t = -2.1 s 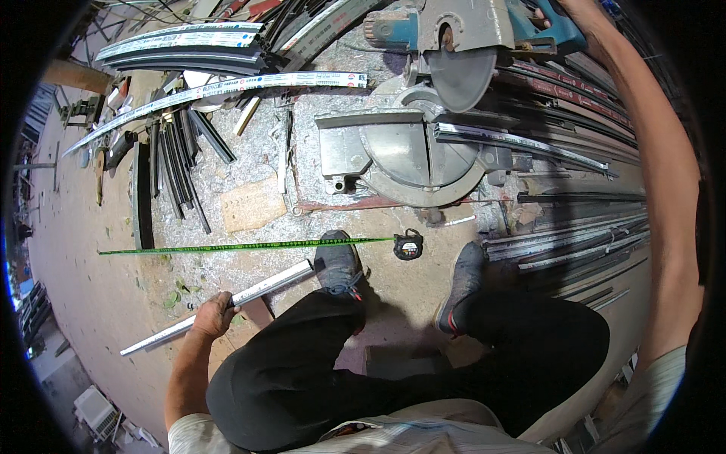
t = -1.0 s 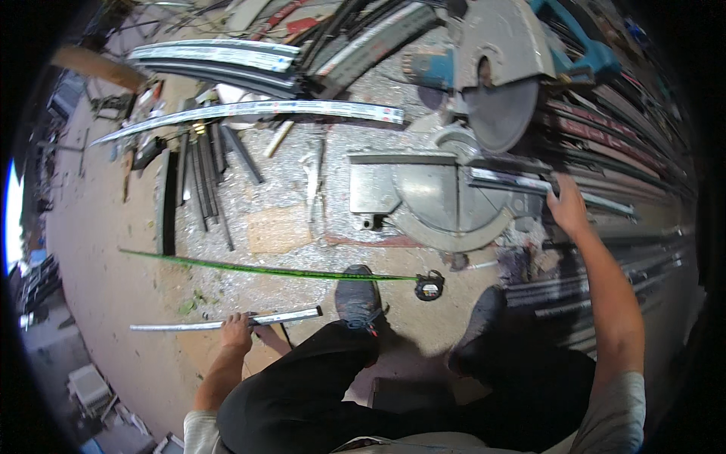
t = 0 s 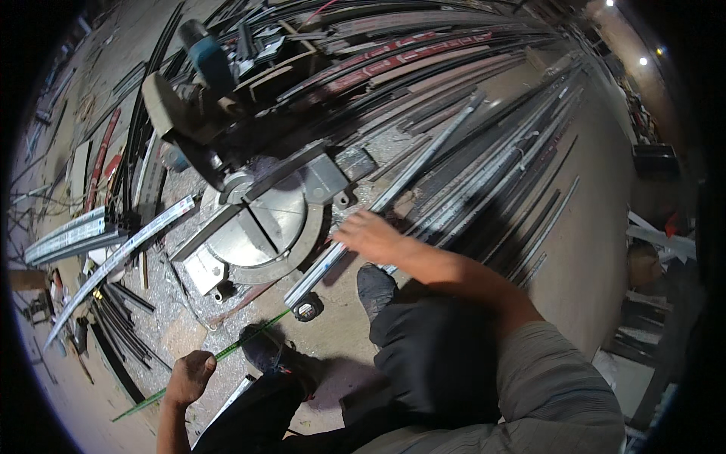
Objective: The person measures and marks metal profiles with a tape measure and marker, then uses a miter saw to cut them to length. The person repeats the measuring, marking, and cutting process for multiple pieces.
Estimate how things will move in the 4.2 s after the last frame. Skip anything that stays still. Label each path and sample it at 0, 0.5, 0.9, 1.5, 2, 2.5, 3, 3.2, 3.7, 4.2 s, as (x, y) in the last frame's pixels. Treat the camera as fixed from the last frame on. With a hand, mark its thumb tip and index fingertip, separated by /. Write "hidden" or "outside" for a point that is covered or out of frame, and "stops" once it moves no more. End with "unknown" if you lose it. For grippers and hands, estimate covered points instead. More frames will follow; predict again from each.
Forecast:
long gray metal profile with white film: (377, 208) (350, 218) (338, 227) (328, 249) (313, 255) (263, 298) (230, 297) (228, 291) (237, 279) (236, 279)
left hand: (215, 360)/(210, 363) (258, 339)/(241, 326) (235, 360)/(222, 357) (165, 386)/(156, 376) (202, 351)/(190, 335) (177, 358)/(171, 354) (196, 332)/(187, 322) (183, 328)/(178, 327) (175, 333)/(167, 323) (174, 333)/(165, 323)
right hand: (353, 242)/(338, 237) (303, 281)/(293, 276) (330, 249)/(317, 242) (338, 251)/(331, 243) (307, 268)/(306, 264) (345, 254)/(334, 234) (293, 271)/(294, 253) (277, 268)/(274, 249) (304, 227)/(295, 215) (310, 231)/(303, 221)

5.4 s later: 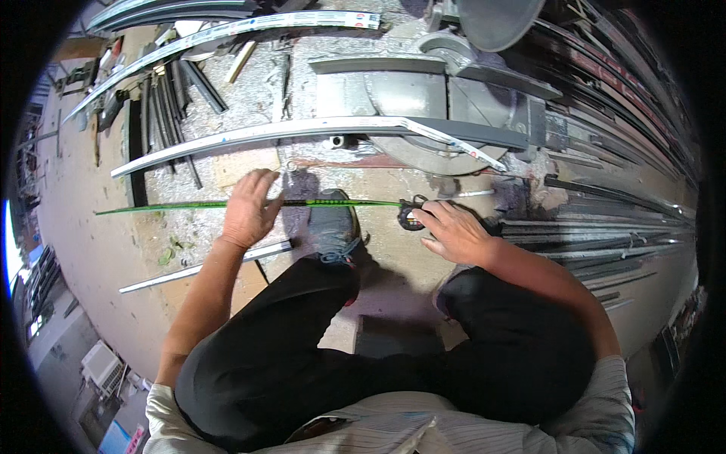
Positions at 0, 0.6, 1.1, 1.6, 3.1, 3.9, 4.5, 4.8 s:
black tape measure with green blade: (413, 216) (415, 220) (466, 217) (525, 163) (542, 147) (550, 148) (542, 149) (529, 144)
left hand: (278, 197)/(274, 173) (272, 210)/(266, 209) (297, 207)/(280, 191) (289, 150)/(284, 137) (295, 143)/(288, 126) (295, 138)/(289, 127) (290, 136)/(285, 126) (280, 144)/(280, 127)
right hand: (427, 241)/(419, 214) (418, 237)/(404, 201) (471, 239)/(454, 195) (525, 173)/(512, 151) (540, 153)/(532, 137) (549, 154)/(541, 138) (533, 154)/(525, 137) (521, 152)/(512, 135)

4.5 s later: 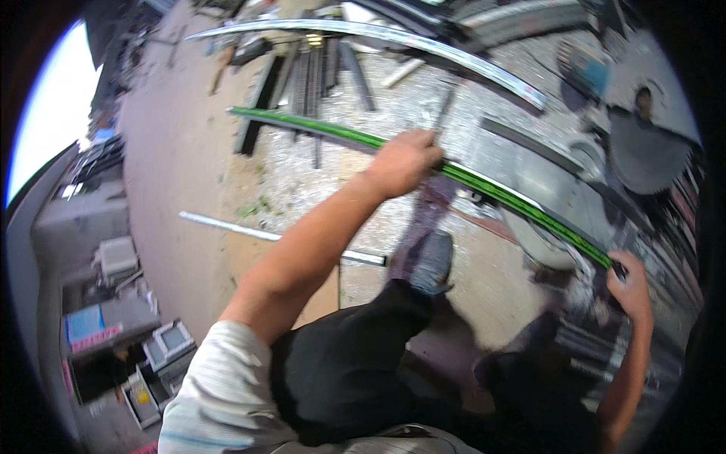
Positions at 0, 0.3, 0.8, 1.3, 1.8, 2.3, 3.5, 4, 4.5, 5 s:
long gray metal profile with white film: (437, 161) (432, 171) (447, 174) (450, 175) (451, 177) (451, 176) (450, 169) (450, 169) (419, 159) (419, 157)
black tape measure with green blade: (618, 269) (614, 261) (610, 256) (606, 255) (600, 254) (597, 254) (586, 243) (585, 244) (592, 242) (592, 242)
left hand: (428, 171)/(428, 161) (417, 174)/(424, 160) (413, 171)/(424, 155) (412, 169)/(422, 154) (409, 168)/(419, 153) (407, 168)/(418, 151) (386, 158)/(396, 142) (386, 157)/(398, 143) (399, 158)/(409, 150) (407, 164)/(413, 152)
right hand: (610, 271)/(610, 253) (602, 266)/(601, 248) (599, 263)/(596, 244) (597, 258)/(594, 246) (592, 254)/(597, 245) (587, 250)/(597, 240) (579, 237)/(586, 232) (579, 237)/(593, 228) (587, 242)/(592, 232) (589, 239)/(596, 236)

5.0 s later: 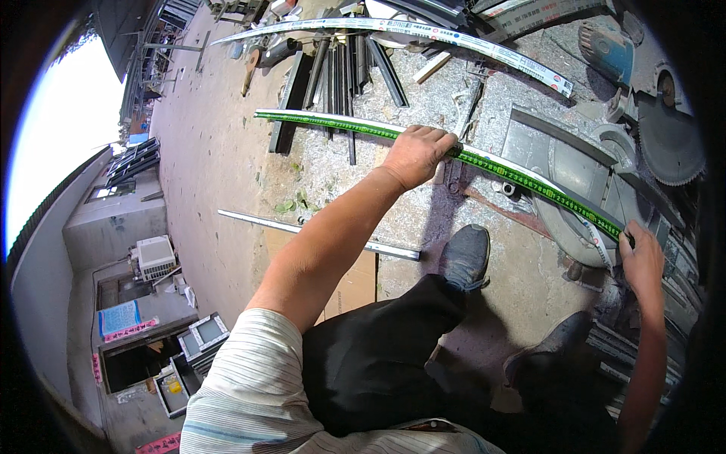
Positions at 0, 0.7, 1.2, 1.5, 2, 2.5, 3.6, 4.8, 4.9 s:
long gray metal profile with white film: (459, 148) (461, 150) (462, 150) (463, 150) (462, 150) (481, 158) (508, 166) stops
left hand: (446, 154)/(451, 143) (445, 154)/(450, 143) (446, 154)/(452, 142) (446, 153)/(452, 142) (446, 154)/(452, 142) (441, 151)/(450, 144) (430, 150)/(438, 135) stops
right hand: (627, 236)/(634, 234) (624, 240)/(629, 242) (626, 239)/(631, 242) (626, 239)/(631, 241) (626, 240)/(631, 242) (624, 242)/(628, 243) (625, 234)/(629, 226) (615, 232)/(619, 224) (615, 231)/(619, 225)

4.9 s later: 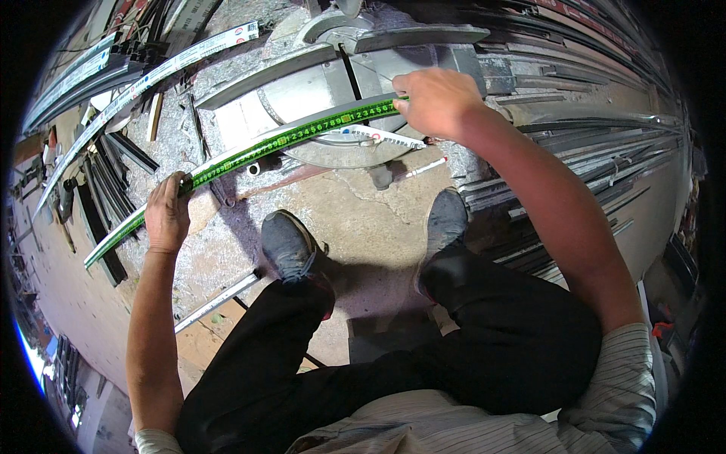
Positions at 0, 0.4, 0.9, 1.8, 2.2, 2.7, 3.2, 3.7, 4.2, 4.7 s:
black tape measure with green blade: (413, 102) (411, 102) (410, 102) (408, 102) (409, 102) (427, 102) (433, 100) stops
white marker with red end: (425, 167) (425, 167) (425, 167) (425, 167) (425, 167) (425, 167) (425, 167) (432, 166) (452, 142) (429, 142)
left hand: (185, 191)/(181, 174) (185, 193)/(180, 174) (273, 180)/(271, 129) (393, 159)/(374, 105) (395, 155)/(373, 103) (390, 159)/(371, 100) (387, 159)/(372, 102) (386, 159)/(372, 101) (388, 162)/(372, 101) (394, 156)/(372, 103)
right hand: (401, 104)/(405, 94) (404, 104)/(407, 97) (410, 105)/(405, 97) (400, 104)/(401, 93) (400, 104)/(401, 93) (397, 98)/(413, 66) (433, 168)/(439, 176) (419, 164)/(425, 173) (451, 138)/(452, 142) (409, 152)/(412, 147)

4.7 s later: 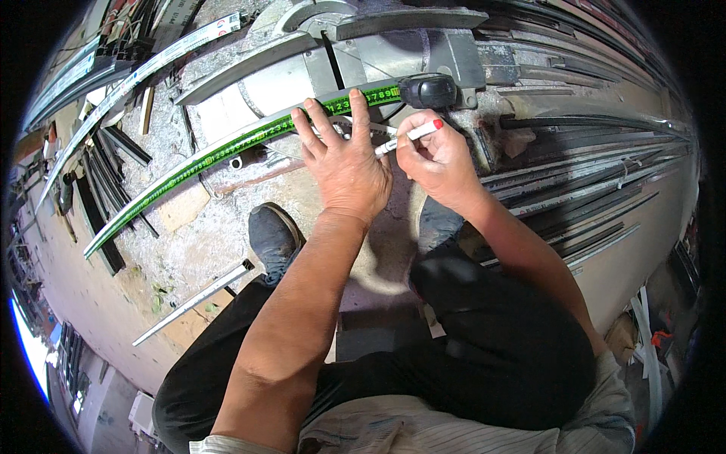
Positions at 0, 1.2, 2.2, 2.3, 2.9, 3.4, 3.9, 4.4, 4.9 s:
black tape measure with green blade: (428, 91) (393, 94) (378, 98) stops
white marker with red end: (411, 135) (379, 57) (370, 68) stops
right hand: (395, 145)/(398, 139) (371, 70)/(371, 62) (366, 82)/(363, 73) (366, 82)/(363, 73) (365, 84)/(363, 76) (366, 84)/(364, 76) (365, 84)/(363, 76) stops

